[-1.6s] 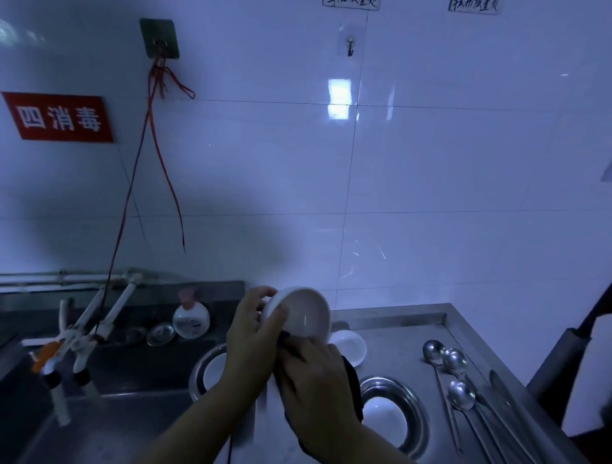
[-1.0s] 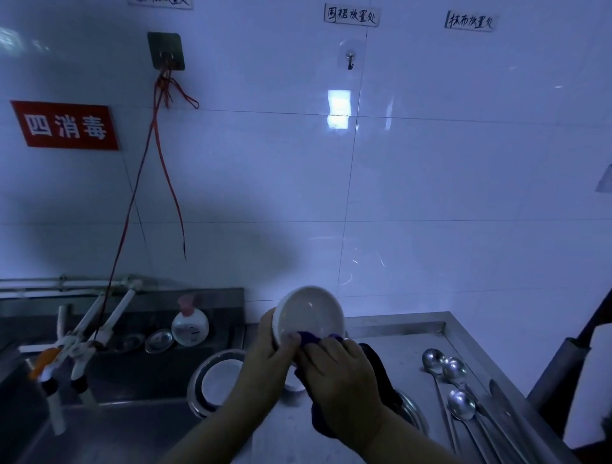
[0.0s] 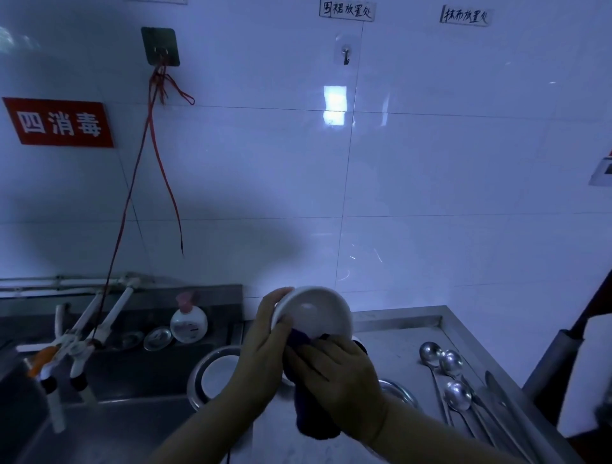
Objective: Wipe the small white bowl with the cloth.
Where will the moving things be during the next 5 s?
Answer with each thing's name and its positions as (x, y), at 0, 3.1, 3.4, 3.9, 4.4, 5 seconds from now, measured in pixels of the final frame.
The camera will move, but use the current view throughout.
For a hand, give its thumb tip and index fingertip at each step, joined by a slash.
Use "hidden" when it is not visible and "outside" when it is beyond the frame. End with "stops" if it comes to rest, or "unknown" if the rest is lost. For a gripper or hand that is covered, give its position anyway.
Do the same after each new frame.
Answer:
small white bowl: (313, 320) (290, 368) (305, 348) (314, 333) (319, 322) (294, 292)
purple cloth: (312, 397) (337, 403) (348, 400) (341, 344) (345, 355) (325, 361)
left hand: (288, 314)/(297, 292) (297, 345)/(292, 306) (300, 381)/(306, 368) (314, 347)/(316, 334) (307, 333)/(319, 316) (274, 303)/(287, 287)
right hand: (288, 366)/(282, 346) (319, 390)/(306, 389) (329, 395)/(310, 378) (329, 298)/(324, 276) (334, 274)/(313, 273) (320, 300)/(314, 282)

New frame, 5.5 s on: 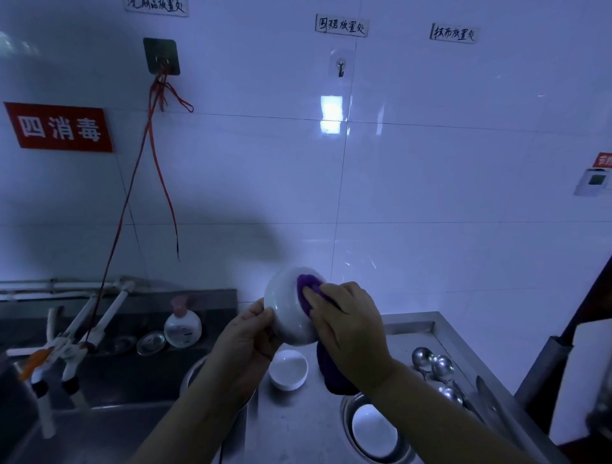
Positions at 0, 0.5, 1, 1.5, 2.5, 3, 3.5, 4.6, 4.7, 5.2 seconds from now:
small white bowl: (294, 305) (300, 309) (290, 323) (283, 318) (295, 361) (271, 329) (210, 351) (221, 375) stops
purple cloth: (330, 359) (329, 336) (299, 304) (310, 307) (346, 357) (302, 385) (295, 439) (317, 429) (326, 426) (359, 419)
left hand: (273, 311)/(290, 296) (283, 319)/(296, 300) (288, 309)/(302, 302) (289, 319)/(302, 313) (280, 340)/(292, 327) (243, 321)/(258, 319) (205, 364)/(199, 372) (281, 403)/(280, 386) (291, 401)/(286, 395) (286, 383)/(280, 385)
right hand: (317, 299)/(311, 286) (326, 263)/(307, 256) (288, 314)/(288, 290) (292, 319)/(292, 299) (290, 309)/(287, 315) (309, 305)/(289, 305) (302, 373)/(292, 370) (321, 381)/(313, 374) (326, 380)/(320, 373) (352, 382)/(346, 375)

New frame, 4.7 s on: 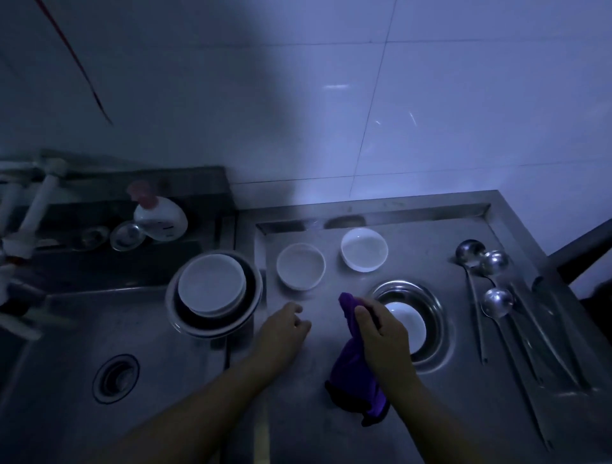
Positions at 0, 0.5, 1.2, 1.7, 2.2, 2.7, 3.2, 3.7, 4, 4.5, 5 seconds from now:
small white bowl: (300, 266) (298, 267) (356, 281) (337, 269) (339, 266) (348, 243) (345, 297) (357, 299) (382, 242) (365, 327) (373, 309)
purple cloth: (357, 371) (398, 351) (416, 360) (393, 286) (328, 442) (343, 438) (391, 436) (373, 423) (384, 453) (387, 419) (379, 418)
left hand: (307, 320)/(301, 309) (301, 285)/(293, 284) (355, 316)/(338, 275) (339, 328)/(322, 289) (281, 295)/(301, 299) (298, 307)/(297, 249) (339, 362)/(375, 266) (341, 367)/(385, 293) (393, 347)/(363, 266) (399, 418)/(452, 308) (374, 370)/(438, 288)
right hand: (357, 308)/(349, 301) (390, 301)/(384, 295) (423, 293)/(426, 283) (374, 301)/(384, 270) (289, 391)/(272, 355) (299, 386)/(303, 350) (355, 395)/(339, 380) (345, 406)/(330, 395) (338, 396)/(341, 358) (366, 410)/(352, 403) (357, 420)/(345, 400)

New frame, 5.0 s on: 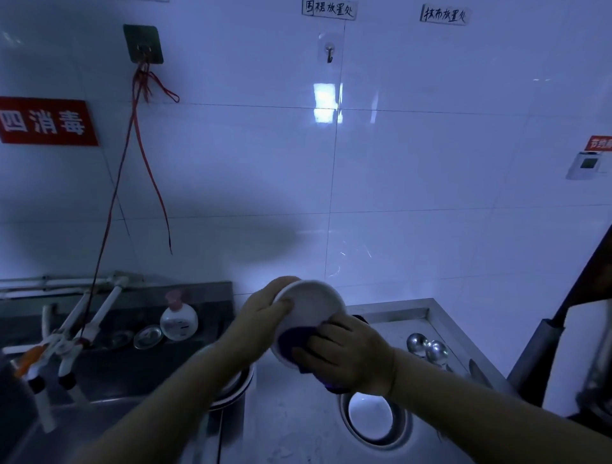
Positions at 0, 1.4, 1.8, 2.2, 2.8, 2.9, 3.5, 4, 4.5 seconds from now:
small white bowl: (308, 319) (289, 321) (289, 325) (279, 353) (294, 352) (300, 345) (302, 329) (310, 321) (304, 288)
purple cloth: (306, 348) (298, 337) (335, 329) (292, 342) (337, 387) (340, 382) (335, 344) (325, 302) (330, 333)
left hand: (292, 299)/(311, 284) (272, 306)/(285, 284) (278, 305)/(293, 289) (283, 324)/(304, 316) (294, 344)/(291, 301) (295, 380)/(299, 329) (290, 341)/(296, 334) (306, 320)/(320, 313) (282, 295)/(297, 281)
right hand: (298, 349)/(293, 341) (307, 357)/(289, 346) (298, 356)/(273, 322) (306, 359)/(280, 354) (330, 386)/(313, 376) (335, 386)/(317, 370) (333, 314)/(325, 286) (325, 284)/(308, 271) (345, 279)/(337, 257)

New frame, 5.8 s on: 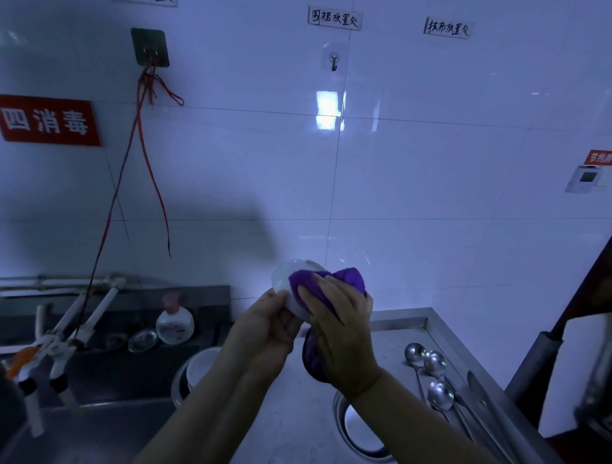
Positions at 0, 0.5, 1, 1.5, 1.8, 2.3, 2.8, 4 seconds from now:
small white bowl: (297, 286) (305, 287) (303, 308) (290, 369) (259, 371) (212, 356) (212, 357) (218, 368)
purple cloth: (323, 301) (324, 304) (334, 345) (325, 383) (313, 409) (320, 419) (329, 411) (401, 389)
left hand: (287, 291)/(299, 283) (294, 301)/(309, 292) (271, 308)/(290, 297) (278, 354)/(290, 348) (248, 374)/(254, 377) (210, 371)/(208, 378) (206, 381)/(209, 385) (328, 367)/(326, 365)
right hand: (303, 304)/(307, 283) (300, 314)/(300, 291) (338, 281)/(322, 264) (299, 315)/(284, 322) (309, 354)/(298, 349) (318, 373)/(309, 366) (329, 366)/(320, 358) (402, 356)/(393, 347)

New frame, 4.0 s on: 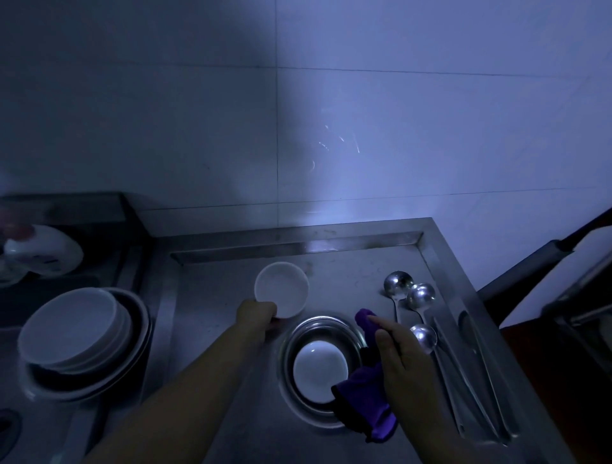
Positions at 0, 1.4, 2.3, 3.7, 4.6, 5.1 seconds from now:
small white bowl: (282, 289) outside outside hidden hidden hidden
purple cloth: (366, 392) outside outside outside outside outside
left hand: (272, 316)/(272, 309) outside outside unknown
right hand: (377, 333)/(366, 319) outside outside outside unknown

